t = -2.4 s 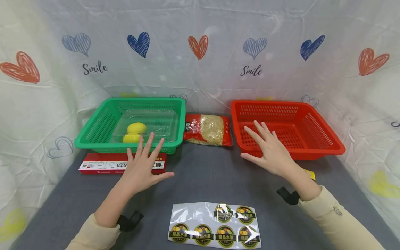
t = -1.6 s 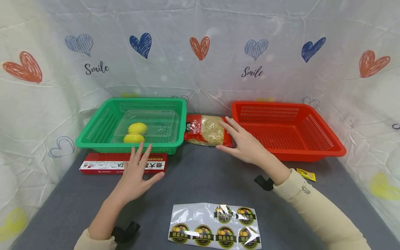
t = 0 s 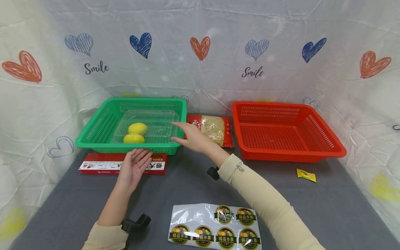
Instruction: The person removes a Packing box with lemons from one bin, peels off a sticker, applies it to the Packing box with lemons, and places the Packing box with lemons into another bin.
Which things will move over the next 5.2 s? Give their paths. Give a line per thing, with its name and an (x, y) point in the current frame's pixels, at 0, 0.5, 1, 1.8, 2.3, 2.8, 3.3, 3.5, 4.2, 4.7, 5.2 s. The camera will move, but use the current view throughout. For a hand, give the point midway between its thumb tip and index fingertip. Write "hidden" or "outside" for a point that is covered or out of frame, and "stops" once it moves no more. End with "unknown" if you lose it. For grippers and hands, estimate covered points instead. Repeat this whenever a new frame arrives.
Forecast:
clear plastic box with two lemons: (147, 127) (147, 127) (147, 127) (144, 126) (144, 127) (142, 126) (140, 126) (139, 125) (140, 122) (142, 117) (150, 114)
right hand: (170, 131) (163, 132) (157, 130) (159, 124) (161, 123) (158, 122) (155, 125) (156, 125) (159, 121) (163, 116) (174, 111)

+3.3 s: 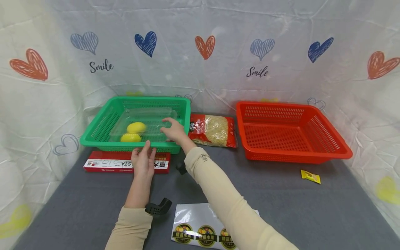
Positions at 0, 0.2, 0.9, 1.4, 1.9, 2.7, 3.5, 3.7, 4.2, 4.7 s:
clear plastic box with two lemons: (144, 125) (143, 124) (145, 121) (147, 116) (154, 113) (171, 113) (189, 121) (193, 123) (200, 127) (208, 135)
right hand: (159, 124) (160, 124) (163, 120) (167, 115) (178, 110) (203, 110) (223, 118) (226, 121) (233, 126) (241, 135)

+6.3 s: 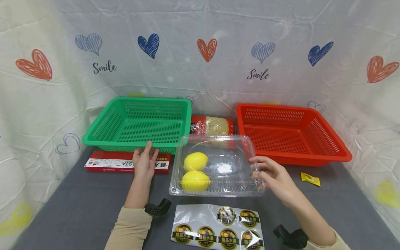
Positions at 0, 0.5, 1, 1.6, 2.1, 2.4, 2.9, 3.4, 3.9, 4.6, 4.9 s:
clear plastic box with two lemons: (216, 165) (216, 173) (214, 175) (214, 176) (214, 172) (213, 170) (214, 167) stops
left hand: (145, 144) (146, 144) (145, 144) (145, 144) (145, 144) (145, 144) (146, 144) (146, 143) (154, 151) (172, 169) (187, 182)
right hand: (251, 167) (250, 175) (247, 178) (244, 179) (244, 175) (243, 173) (241, 170) (242, 167) (249, 171) (245, 196) (239, 202)

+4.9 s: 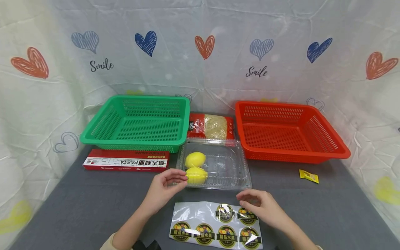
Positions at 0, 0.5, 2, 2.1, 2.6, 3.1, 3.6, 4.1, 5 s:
round black and gold fruit sticker: (225, 213) (225, 213) (224, 215) (224, 215) (228, 212) (227, 212) (227, 206) (224, 199) (219, 181)
left hand: (185, 180) (204, 202) (210, 220) (210, 220) (210, 219) (214, 213) (217, 206) (213, 198) (209, 181)
right hand: (237, 200) (230, 207) (226, 210) (227, 210) (229, 207) (229, 206) (228, 200) (225, 195) (226, 184)

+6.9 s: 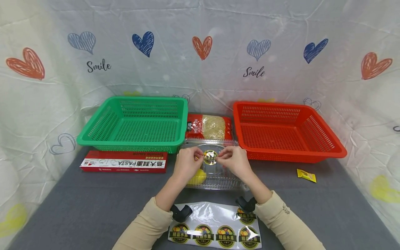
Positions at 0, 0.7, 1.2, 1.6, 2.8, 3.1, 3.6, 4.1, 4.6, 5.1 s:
left hand: (202, 156) (202, 158) (202, 160) (201, 161) (190, 157) (187, 157) stops
right hand: (216, 159) (214, 160) (215, 160) (216, 162) (233, 153) (239, 153) (249, 153) (262, 153) (273, 154) (280, 156)

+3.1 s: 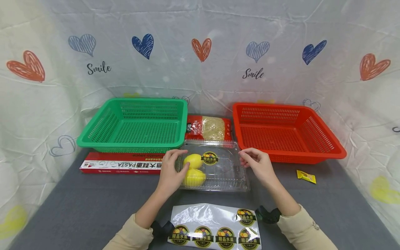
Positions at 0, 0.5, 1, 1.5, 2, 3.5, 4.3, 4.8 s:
left hand: (187, 158) (185, 157) (185, 157) (185, 157) (186, 157) (184, 157) (177, 163) unknown
right hand: (239, 154) (248, 154) (262, 154) (272, 155) (280, 157) (294, 151) stops

